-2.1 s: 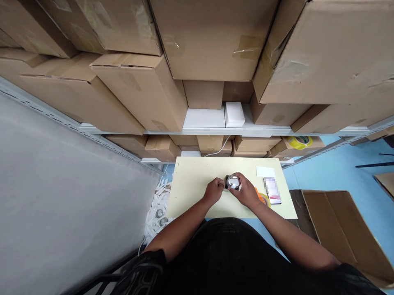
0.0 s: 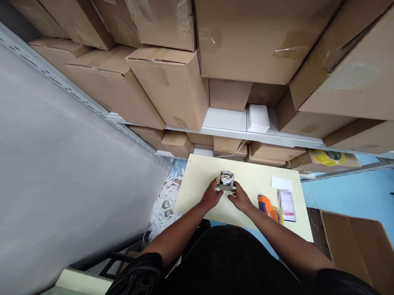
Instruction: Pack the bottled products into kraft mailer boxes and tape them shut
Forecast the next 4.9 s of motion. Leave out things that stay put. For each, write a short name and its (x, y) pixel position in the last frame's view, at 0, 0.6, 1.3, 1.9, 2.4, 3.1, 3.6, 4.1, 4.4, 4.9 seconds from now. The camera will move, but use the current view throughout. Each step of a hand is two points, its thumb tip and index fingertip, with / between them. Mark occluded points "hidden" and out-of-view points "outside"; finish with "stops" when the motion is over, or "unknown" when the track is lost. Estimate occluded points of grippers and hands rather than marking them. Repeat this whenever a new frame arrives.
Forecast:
green and pink product carton: (227, 181) (204, 161) stops
left hand: (223, 190)/(221, 179) (198, 169)/(200, 161) (197, 205)/(195, 200) (200, 263)/(196, 257) outside outside unknown
right hand: (229, 195)/(231, 181) (205, 174)/(207, 160) (228, 194)/(228, 187) (218, 217)/(215, 209) outside/(184, 284) outside unknown

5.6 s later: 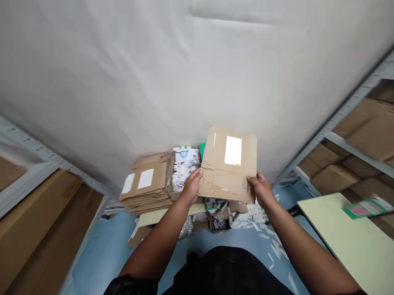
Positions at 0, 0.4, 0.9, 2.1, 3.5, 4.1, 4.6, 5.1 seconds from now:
kraft mailer box with white label: (229, 164) (311, 192) (370, 219) outside outside outside outside outside
left hand: (203, 170)/(206, 168) (296, 190)/(297, 192) (384, 224)/(386, 218) outside outside outside outside outside
right hand: (248, 177)/(248, 173) (341, 213)/(338, 210) (383, 238)/(369, 235) outside outside outside outside outside

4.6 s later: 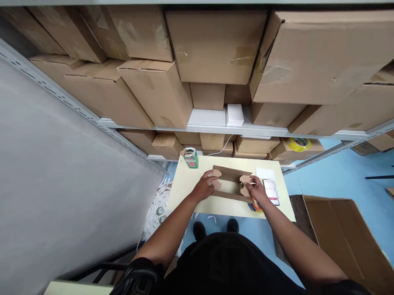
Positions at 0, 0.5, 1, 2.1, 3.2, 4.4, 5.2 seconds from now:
orange and blue tape dispenser: (255, 206) (255, 206) (255, 206) (255, 197) (247, 181) (226, 179) (225, 182)
left hand: (212, 185)/(218, 180) (214, 194)/(217, 183) (217, 181)/(213, 167) (219, 181)/(224, 181) (219, 182)/(224, 181) (214, 177)/(213, 178) (211, 177)/(209, 181)
right hand: (245, 181)/(248, 178) (245, 180)/(246, 178) (247, 183)/(246, 179) (253, 202)/(256, 201) (250, 175)/(253, 186) (225, 173)/(234, 182) (220, 175)/(232, 183)

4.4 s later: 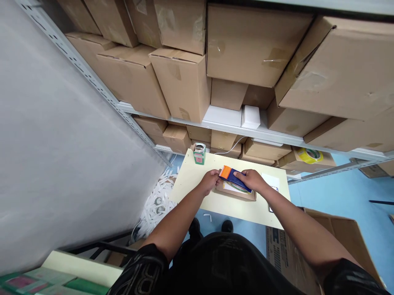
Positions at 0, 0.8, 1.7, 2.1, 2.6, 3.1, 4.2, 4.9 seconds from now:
kraft mailer box with white label: (235, 188) (235, 188) (235, 188) (235, 188) (243, 190) (245, 185) (255, 184) (249, 183)
orange and blue tape dispenser: (235, 179) (233, 181) (241, 183) (243, 184) (245, 183) (264, 185) (283, 199) (278, 197)
left hand: (222, 175)/(221, 176) (220, 175)/(216, 179) (214, 176)/(213, 179) (218, 181)/(217, 179) (230, 195)/(230, 172) (231, 193)/(230, 172) (235, 196)/(241, 172) (229, 194)/(234, 173)
right hand: (234, 173)/(242, 183) (229, 174)/(240, 183) (236, 175)/(247, 184) (236, 177)/(248, 183) (237, 174)/(249, 181) (257, 177)/(269, 186) (277, 191)/(286, 201) (272, 189)/(282, 197)

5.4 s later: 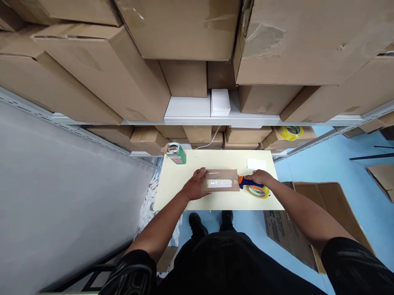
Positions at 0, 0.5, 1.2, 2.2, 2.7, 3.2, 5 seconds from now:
kraft mailer box with white label: (221, 180) (216, 180) (214, 187) (214, 187) (214, 185) (210, 190) outside
orange and blue tape dispenser: (254, 185) (249, 184) (245, 186) stops
left hand: (210, 193)/(210, 171) (205, 195)/(202, 171) (204, 205)/(205, 186) (198, 184)/(199, 182) (189, 189)/(193, 192) (192, 190)/(193, 189) outside
right hand: (243, 177)/(253, 181) (252, 180)/(255, 189) (231, 186)/(231, 184) (229, 180)/(229, 182) (228, 191)/(231, 183) unknown

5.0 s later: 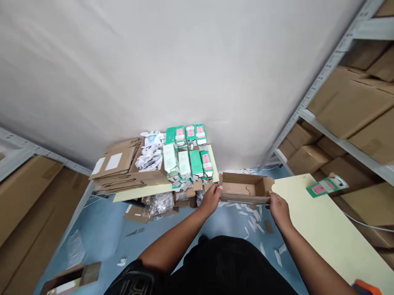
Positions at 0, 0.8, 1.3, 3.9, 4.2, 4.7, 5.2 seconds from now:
green and pink product carton: (325, 187) (325, 187) (325, 187) (325, 187) (329, 180) (335, 178) (332, 213)
kraft mailer box with white label: (245, 188) (188, 183) (185, 179) hidden (346, 208) stops
handful of white paper scraps: hidden hidden (148, 164) (315, 207) (315, 207) (315, 207) hidden
left hand: (222, 186)/(223, 188) (151, 167)/(152, 166) (147, 163)/(148, 162) (324, 179)/(321, 174) (346, 182)/(340, 169) (345, 170)/(343, 165) (339, 189)/(331, 182)
right hand: (266, 190)/(261, 194) (210, 174)/(211, 182) (206, 171)/(208, 180) unknown

